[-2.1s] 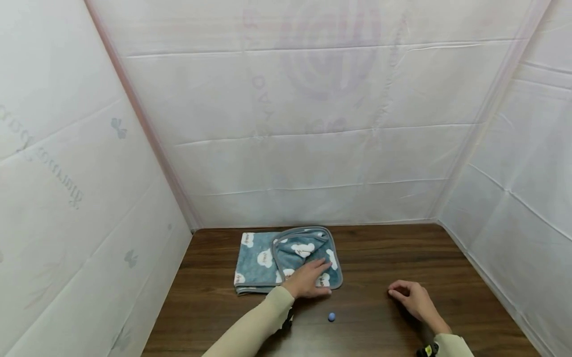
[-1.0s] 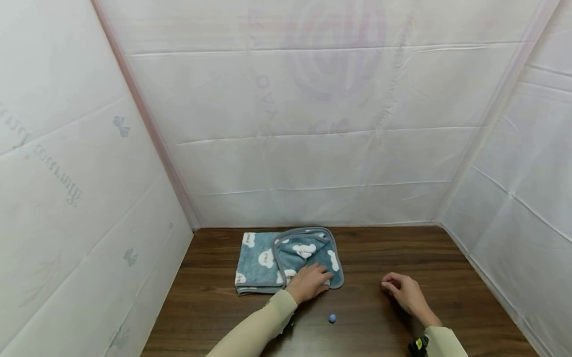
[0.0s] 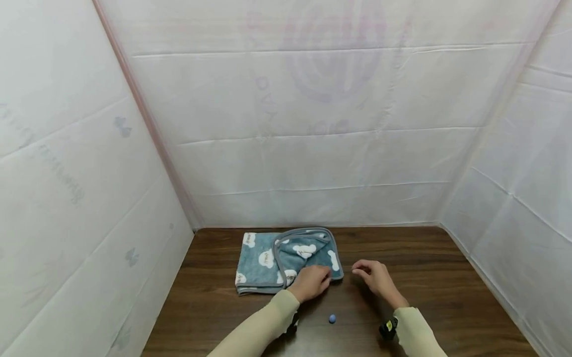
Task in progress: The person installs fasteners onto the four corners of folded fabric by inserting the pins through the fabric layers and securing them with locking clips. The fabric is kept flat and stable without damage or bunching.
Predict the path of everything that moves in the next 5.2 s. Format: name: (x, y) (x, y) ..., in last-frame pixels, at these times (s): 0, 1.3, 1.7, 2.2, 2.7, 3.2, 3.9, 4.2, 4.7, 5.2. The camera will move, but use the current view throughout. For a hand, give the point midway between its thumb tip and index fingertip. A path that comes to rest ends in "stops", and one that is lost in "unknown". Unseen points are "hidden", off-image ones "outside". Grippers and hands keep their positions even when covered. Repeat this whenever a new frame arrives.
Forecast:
small round blue fastener: (333, 318) (333, 318) (333, 318) (333, 318) (333, 318) (333, 317) (324, 290) (321, 279) (315, 262) (317, 263)
left hand: (322, 281) (317, 270) (318, 270) (319, 271) (324, 292) (332, 326) (327, 313) (321, 284) (312, 262) (313, 262)
right hand: (346, 271) (331, 269) (328, 268) (326, 269) (327, 269) (327, 269) (327, 269) (326, 268) stops

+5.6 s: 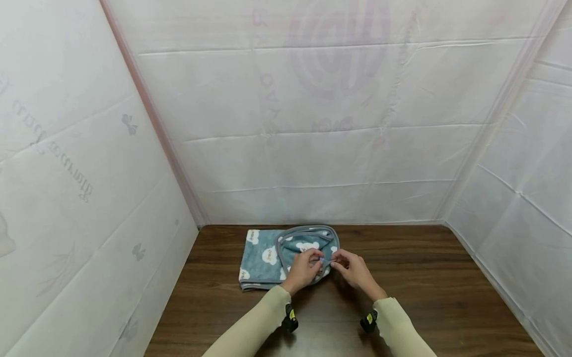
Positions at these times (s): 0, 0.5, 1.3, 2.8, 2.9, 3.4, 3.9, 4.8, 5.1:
small round blue fastener: (322, 260) (322, 260) (324, 261) (325, 266) (325, 266) (339, 275) stops
left hand: (316, 260) (316, 261) (318, 262) (320, 267) (320, 268) (306, 263) (285, 249) (281, 241) (280, 242)
right hand: (324, 264) (324, 264) (323, 264) (323, 266) (323, 267) (339, 278) (341, 282) (361, 280) (361, 281)

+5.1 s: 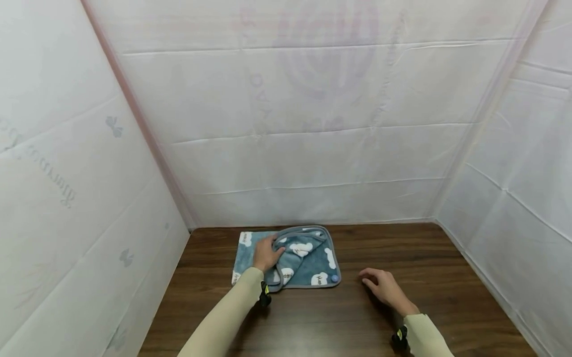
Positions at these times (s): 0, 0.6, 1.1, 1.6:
left hand: (274, 244) (280, 242) (306, 252) (326, 276)

